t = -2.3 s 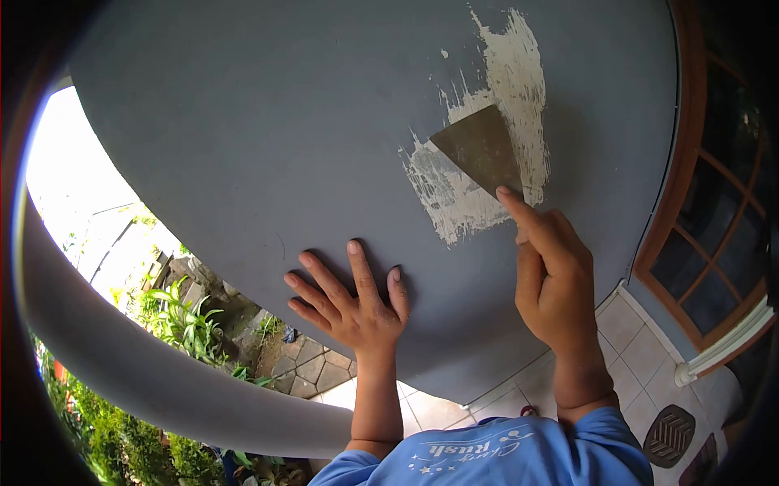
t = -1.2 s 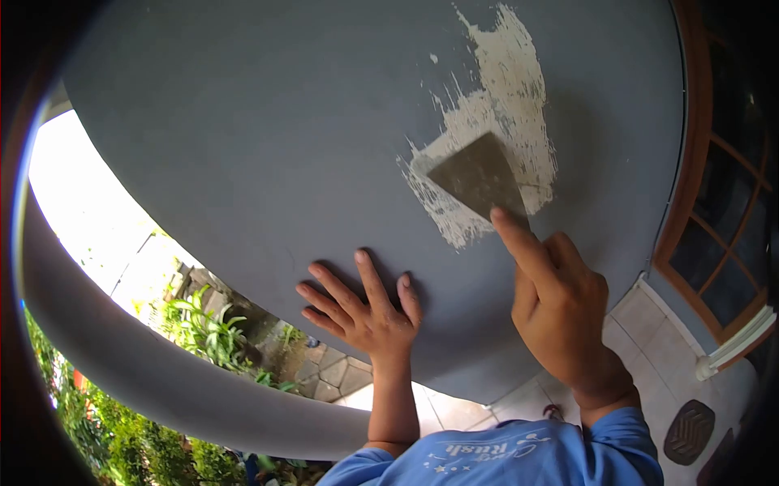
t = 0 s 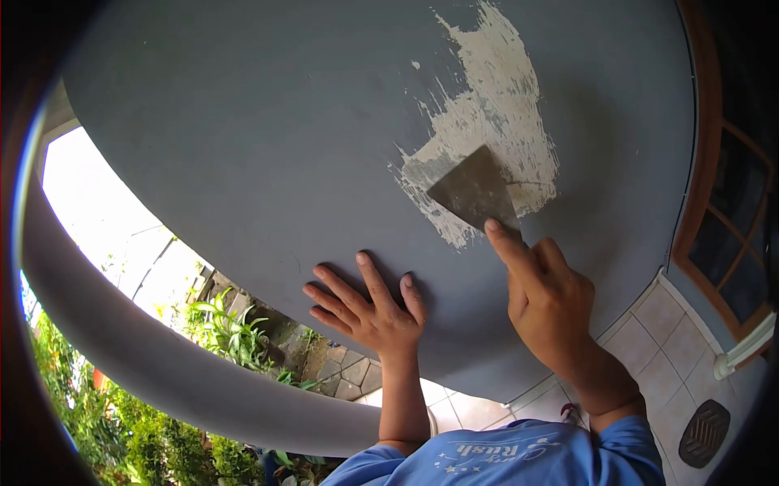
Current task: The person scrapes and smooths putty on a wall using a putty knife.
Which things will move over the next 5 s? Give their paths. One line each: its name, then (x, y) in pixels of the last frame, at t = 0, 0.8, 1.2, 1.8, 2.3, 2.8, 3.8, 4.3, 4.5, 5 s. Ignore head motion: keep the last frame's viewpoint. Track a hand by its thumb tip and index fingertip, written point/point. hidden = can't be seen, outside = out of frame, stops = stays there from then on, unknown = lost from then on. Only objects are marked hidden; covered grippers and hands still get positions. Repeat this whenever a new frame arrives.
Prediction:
metal putty knife with wooden handle: (481, 200) (466, 187) (477, 224) (477, 226) (471, 216) (459, 187) (479, 220) (475, 217) (479, 222) (467, 200)
right hand: (513, 264)/(495, 223) (488, 257)/(474, 214) (502, 295)/(482, 247) (502, 292)/(476, 247) (495, 282)/(468, 237) (478, 256)/(457, 208) (505, 287)/(481, 242) (492, 280)/(471, 236) (506, 287)/(481, 245) (484, 264)/(462, 221)

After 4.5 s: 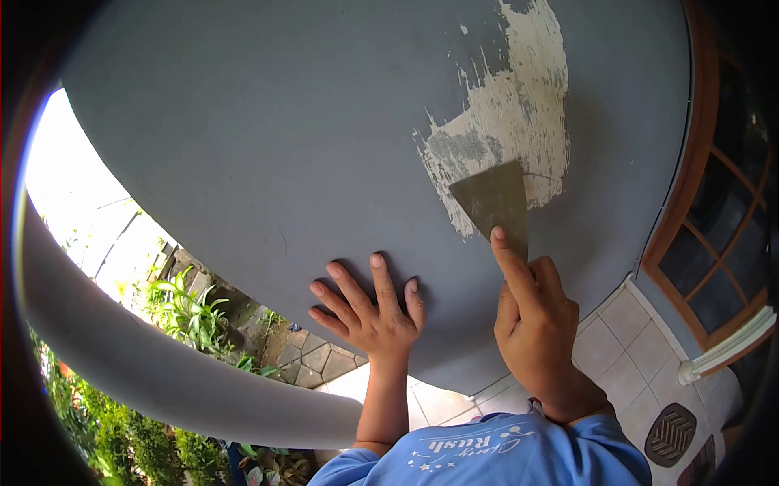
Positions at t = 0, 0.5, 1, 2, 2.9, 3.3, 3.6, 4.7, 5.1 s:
metal putty knife with wooden handle: (497, 209) (486, 184) (498, 208) (490, 209) (484, 178) (482, 170) (474, 153) (476, 168) (492, 185)
left hand: (409, 283)/(367, 253) (437, 290)/(382, 263) (428, 307)/(386, 270) stops
right hand: (518, 280)/(501, 234) (496, 254)/(484, 205) (510, 279)/(500, 229) (504, 276)/(488, 230) (502, 252)/(480, 202) (496, 250)/(477, 199) (493, 234)/(474, 175) (487, 241)/(473, 191) (501, 257)/(489, 203)

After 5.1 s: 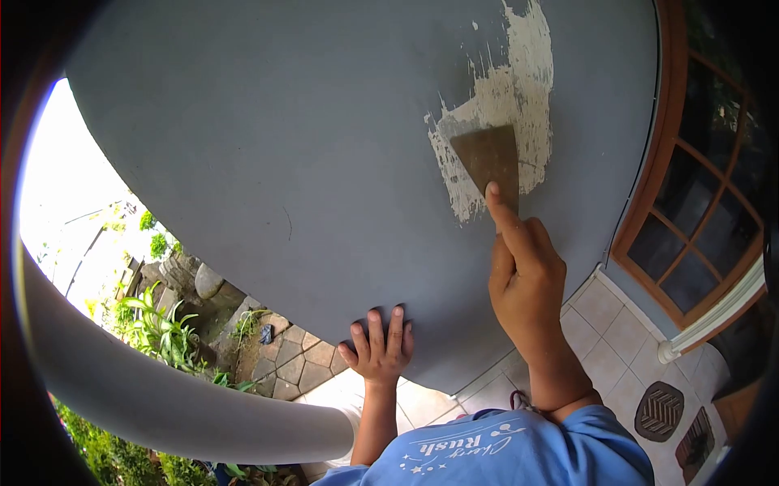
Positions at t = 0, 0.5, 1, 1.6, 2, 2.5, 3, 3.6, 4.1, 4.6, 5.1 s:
metal putty knife with wooden handle: (492, 169) (484, 214) (485, 173) (494, 202) (499, 203) (498, 196) (499, 192) (494, 221) (491, 214) (491, 243) (490, 200)
left hand: (407, 324)/(398, 304) (416, 303)/(409, 278) (428, 277)/(417, 248) stops
right hand: (501, 238)/(493, 185) (492, 277)/(483, 232) (489, 236)/(484, 188) (503, 263)/(491, 219) (508, 263)/(495, 221) (505, 260)/(495, 213) (501, 253)/(494, 207) (497, 276)/(491, 237) (490, 273)/(487, 232) (492, 291)/(491, 257) (492, 256)/(490, 217)

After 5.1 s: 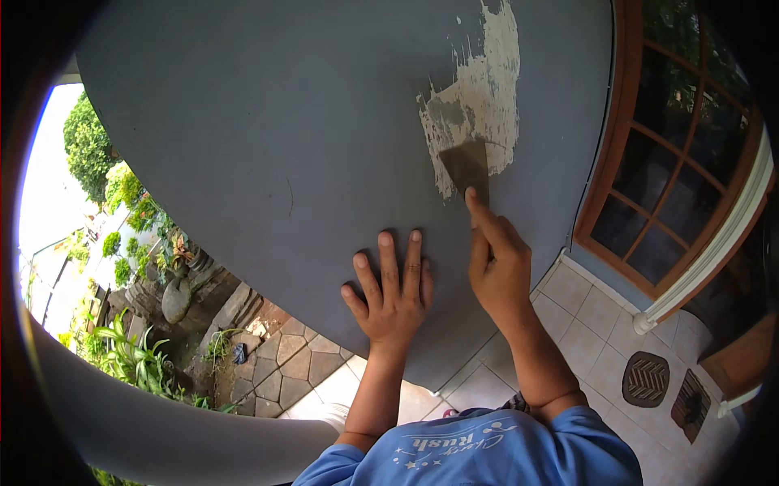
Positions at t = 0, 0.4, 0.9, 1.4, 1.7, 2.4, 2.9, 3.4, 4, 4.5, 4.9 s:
metal putty knife with wooden handle: (470, 174) (463, 189) (439, 240) (443, 215) (440, 182) (447, 218) (449, 214) (439, 200) (440, 206) (440, 180) (442, 169)
left hand: (420, 264)/(412, 231) (425, 274)/(419, 247) (467, 242)/(476, 223) (464, 213)/(475, 212) (459, 180)/(473, 185) (464, 213)/(476, 214) (465, 206)/(477, 207) (459, 193)/(473, 194) (459, 198)/(469, 196) (463, 175)/(471, 171) (466, 163)/(470, 156)
right hand: (475, 227)/(472, 188) (471, 247)/(464, 204) (542, 227)/(531, 211) unknown

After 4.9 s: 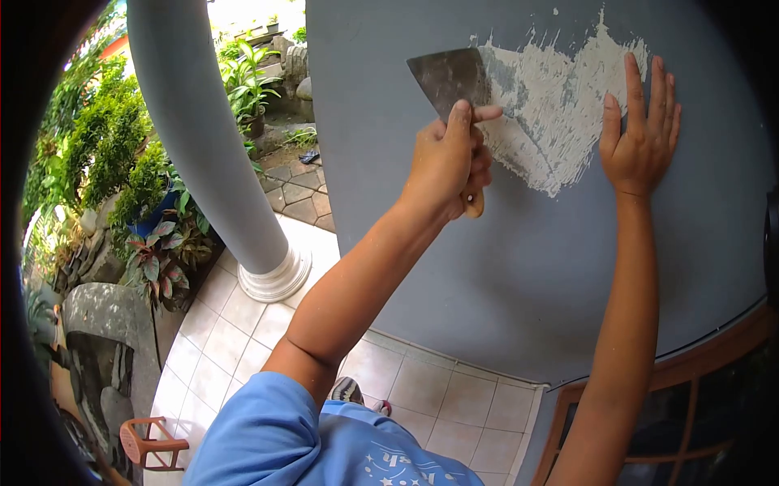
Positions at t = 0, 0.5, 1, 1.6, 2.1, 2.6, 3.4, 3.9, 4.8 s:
metal putty knife with wooden handle: (453, 94) (446, 102) (438, 119) (442, 108) (454, 93) (455, 102) (446, 128) (437, 124) (444, 108)
left hand: (468, 101)/(496, 121) (456, 111)/(486, 132) (457, 131)/(479, 156) (457, 115)/(480, 142) (468, 94)/(491, 127) (474, 106)/(492, 129) (459, 132)/(483, 156) (449, 133)/(463, 157) (460, 117)/(476, 146)

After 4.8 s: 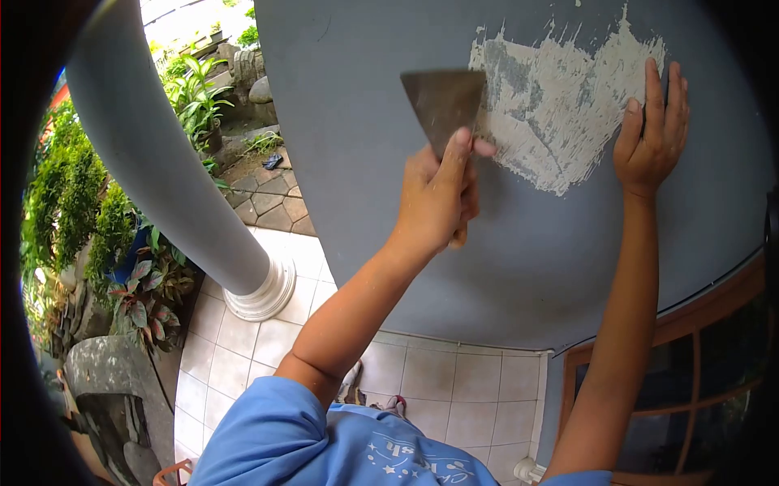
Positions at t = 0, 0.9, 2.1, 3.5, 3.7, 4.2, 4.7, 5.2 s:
metal putty knife with wooden handle: (446, 117) (425, 132) (454, 95) (449, 105) (441, 150) (455, 181) (437, 214) (420, 148)
left hand: (468, 128)/(484, 157) (460, 145)/(475, 163) (475, 103)/(500, 127) (475, 114)/(498, 129) (464, 160)/(482, 170) (442, 201)/(469, 202) (436, 238)/(443, 234) (430, 188)/(433, 173)

